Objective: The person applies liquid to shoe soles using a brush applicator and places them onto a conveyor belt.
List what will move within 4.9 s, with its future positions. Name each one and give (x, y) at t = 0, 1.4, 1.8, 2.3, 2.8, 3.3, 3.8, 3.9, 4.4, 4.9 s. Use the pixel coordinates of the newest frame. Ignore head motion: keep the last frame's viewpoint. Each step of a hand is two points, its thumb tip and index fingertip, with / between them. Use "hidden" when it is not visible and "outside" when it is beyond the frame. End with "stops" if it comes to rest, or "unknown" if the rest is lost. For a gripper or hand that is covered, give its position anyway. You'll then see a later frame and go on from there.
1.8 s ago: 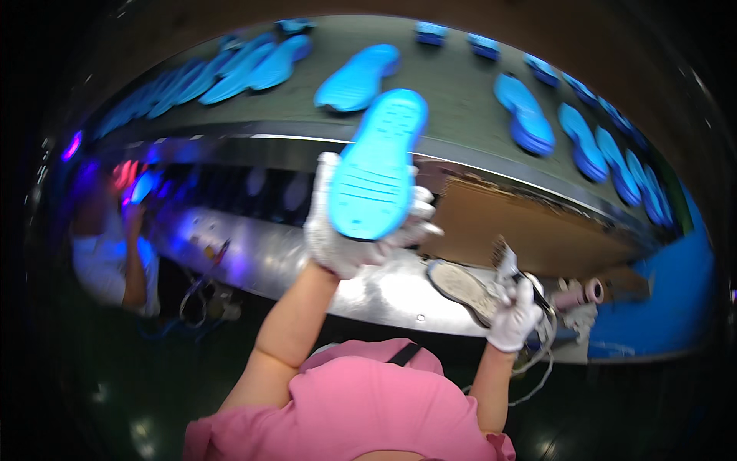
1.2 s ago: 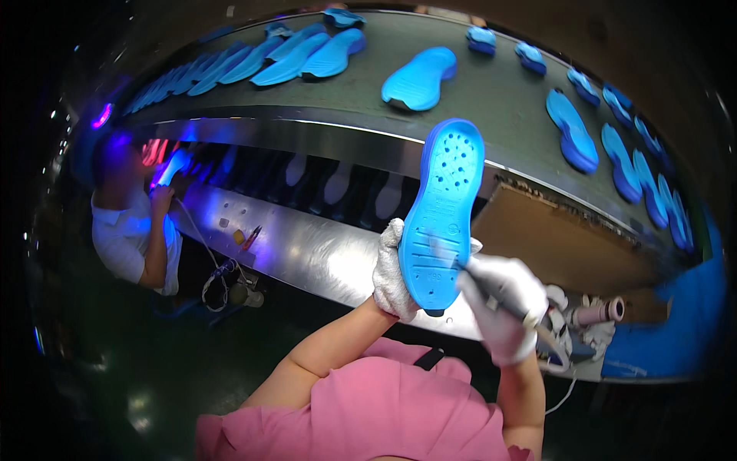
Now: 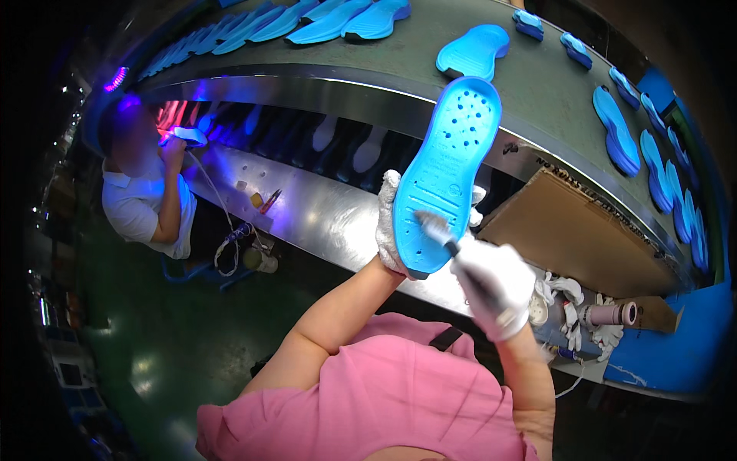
brush applicator with tube: (463, 260) (440, 293) (472, 283) (478, 275) (464, 214) (472, 234) (457, 239) (411, 272) (420, 270) (420, 283)
blue shoe sole: (447, 176) (463, 204) (425, 202) (400, 256) (438, 250) (433, 238) (419, 216) (414, 211) (397, 185) (425, 192)
left hand: (383, 170)/(465, 170) (433, 160)/(474, 197) (389, 187)/(431, 205) (373, 255)/(408, 272) (396, 284)/(452, 266) (397, 280)/(446, 270) (383, 247)/(425, 238) (373, 234)/(418, 231) (362, 207)/(421, 206) (375, 215)/(432, 223)
right hand: (452, 274)/(457, 262) (442, 290)/(437, 282) (455, 296)/(467, 279) (470, 273)/(479, 266) (455, 220)/(456, 206) (443, 242)/(447, 227) (434, 254)/(442, 238) (420, 267)/(421, 256) (409, 287)/(409, 273) (409, 297)/(409, 285)

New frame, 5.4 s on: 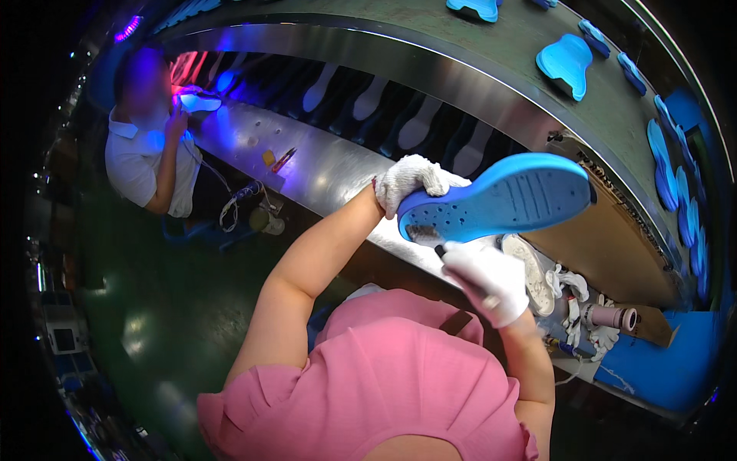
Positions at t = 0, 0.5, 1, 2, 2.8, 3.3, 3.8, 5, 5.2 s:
brush applicator with tube: (451, 263) (474, 252) (482, 244) (506, 258) (588, 319) (590, 312) (587, 273) (536, 235) (512, 233)
blue shoe sole: (495, 202) (490, 209) (482, 191) (504, 155) (647, 148) (655, 145) stops
blue shoe sole: (564, 65) (564, 65) (564, 65) (564, 65) (564, 65) (564, 65) (599, 103) (533, 182) (529, 182)
left hand: (432, 191)/(470, 191) (460, 188)/(473, 185) (451, 178)/(468, 171) (448, 144)/(482, 155) (615, 151)/(631, 187) (609, 152)/(618, 133) (488, 103)/(502, 86) (451, 178)/(513, 187) (434, 174)/(512, 192)
right hand: (448, 276)/(445, 266) (462, 265)/(461, 253) (468, 254)/(469, 244) (484, 274)/(497, 259) (584, 328)/(591, 326) (589, 318)/(594, 311) (590, 277)/(592, 274) (518, 234)/(532, 226) (510, 233)/(517, 227)

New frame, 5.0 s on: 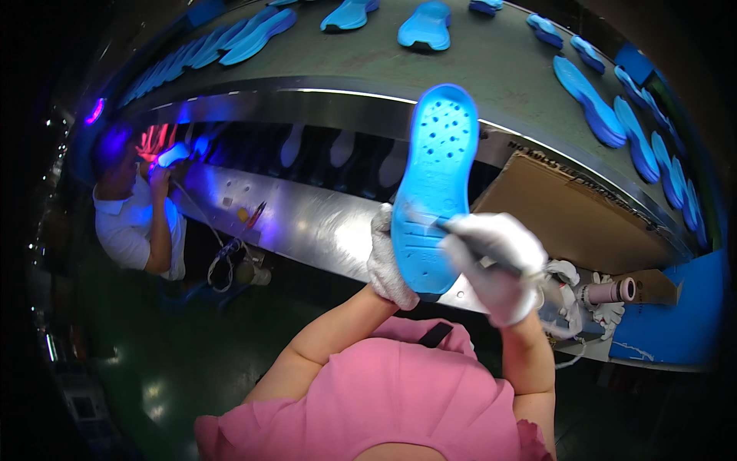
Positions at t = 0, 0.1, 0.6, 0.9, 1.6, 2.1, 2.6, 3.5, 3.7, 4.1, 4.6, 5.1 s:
brush applicator with tube: (463, 239) (441, 243) (431, 243) (446, 249) (412, 293) (399, 274) (473, 270) (420, 233) (406, 254) (448, 238) (422, 271) (390, 299)
blue shoe sole: (435, 190) (434, 189) (411, 172) (412, 165) (429, 176) (427, 184) (380, 270) (417, 246) (420, 243) (405, 232) (383, 212) (357, 187)
left hand: (381, 204)/(450, 196) (367, 204)/(448, 201) (343, 187)/(430, 174) (337, 175)/(424, 161) (360, 157)/(437, 162) (366, 160)/(428, 168) (358, 267)/(390, 277) (388, 278)/(436, 271) (388, 271)/(431, 267) (384, 268)/(428, 263) (343, 237)/(394, 223) (327, 217)/(396, 207)
right hand: (446, 242)/(453, 231) (443, 243)/(441, 236) (426, 262)/(430, 246) (425, 262)/(427, 247) (429, 293)/(418, 282) (399, 286)/(396, 273) (468, 277)/(479, 267) (429, 233)/(426, 223) (420, 258)/(410, 243) (426, 247)/(428, 234) (396, 273)/(397, 267) (392, 298)/(386, 290)

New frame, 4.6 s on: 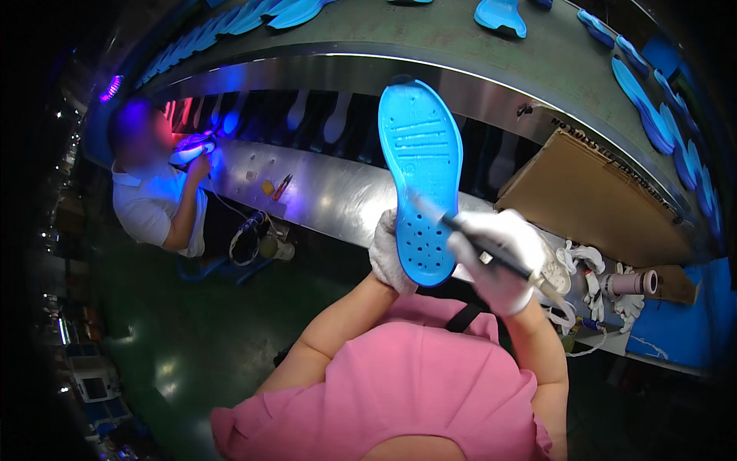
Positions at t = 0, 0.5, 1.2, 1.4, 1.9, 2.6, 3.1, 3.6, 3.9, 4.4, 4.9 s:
brush applicator with tube: (472, 237) (436, 267) (427, 269) (440, 252) (458, 245) (492, 238) (523, 280) (594, 276) (585, 253) (595, 229) (592, 239)
blue shoe sole: (424, 181) (399, 153) (452, 149) (477, 169) (488, 187) (476, 177) (501, 151) (612, 74) stops
blue shoe sole: (501, 14) (501, 14) (501, 14) (501, 14) (501, 14) (501, 14) (501, 14) (501, 14) (538, 23) (516, 36) (482, 119)
left hand: (383, 204)/(437, 192) (369, 181)/(442, 174) (395, 166)/(457, 182) (413, 180)/(443, 177) (452, 176)/(466, 173) (441, 164)/(455, 156) (456, 125)/(492, 148) (594, 101)/(593, 92) (518, 55)/(516, 37) (481, 69)/(474, 65) (421, 102)/(509, 124)
right hand: (445, 239)/(448, 232) (438, 267)/(434, 256) (438, 269)/(430, 260) (449, 267)/(439, 255) (464, 264)/(455, 255) (486, 253)/(482, 245) (505, 291)/(524, 278) (590, 287)/(599, 278) (583, 258)/(588, 252) (592, 230)/(597, 227) (595, 236)/(595, 229)

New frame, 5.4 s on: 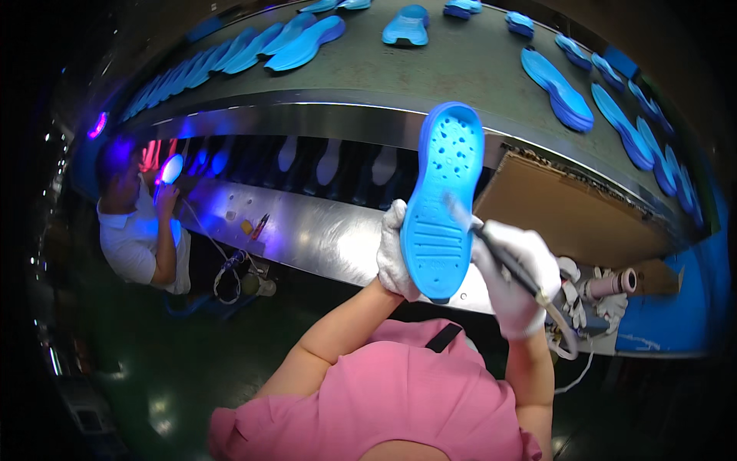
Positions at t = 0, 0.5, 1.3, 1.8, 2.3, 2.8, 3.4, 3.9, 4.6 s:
brush applicator with tube: (493, 248) (447, 276) (426, 285) (418, 301) (417, 291) (459, 268) (462, 263) (453, 220) (425, 257)
blue shoe sole: (442, 202) (435, 204) (422, 174) (450, 193) (452, 198) (396, 217) (402, 273) (431, 258) (420, 241)
left hand: (400, 201)/(459, 204) (386, 200)/(463, 207) (360, 170)/(443, 173) (388, 170)/(441, 181) (404, 161)/(441, 182) (375, 219)/(401, 219) (371, 278)/(411, 288) (391, 296)/(448, 280) (400, 288)/(444, 268)
right hand: (474, 246)/(481, 233) (446, 266)/(446, 252) (428, 286)/(433, 274) (433, 305)/(429, 296) (425, 297)/(421, 289) (450, 283)/(461, 264) (456, 265)/(463, 260) (444, 232)/(444, 217) (426, 258)/(426, 244)

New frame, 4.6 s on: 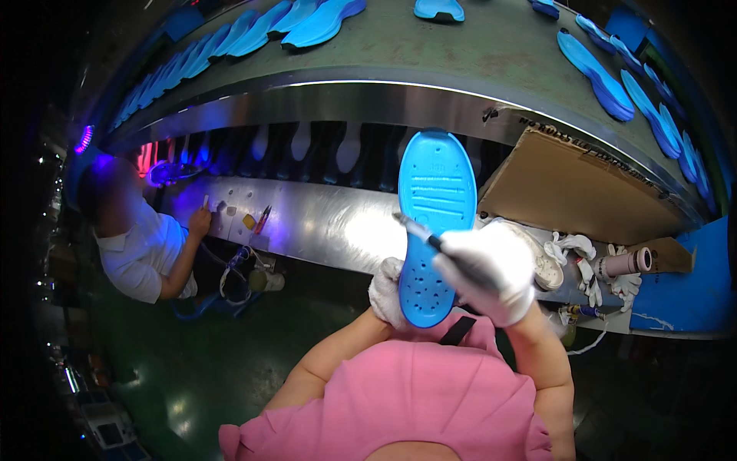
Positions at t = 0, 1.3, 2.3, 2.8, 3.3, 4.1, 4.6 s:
brush applicator with tube: (444, 250) (434, 275) (446, 272) (464, 266) (486, 247) (556, 276) (560, 254)
blue shoe sole: (435, 228) (413, 178) (460, 218) (458, 202) (450, 186) (544, 49) (544, 49)
left hand: (417, 282)/(462, 255) (362, 209)/(438, 203) (414, 209)/(439, 206) (412, 193)/(435, 188) (397, 174)/(429, 173) (512, 40)/(506, 28) (435, 42)/(426, 39)
right hand: (445, 250)/(446, 236) (431, 291)/(429, 287) (441, 280)/(437, 269) (467, 279)/(462, 274) (481, 263)/(485, 252) (546, 281)/(560, 273) (556, 254)/(561, 247)

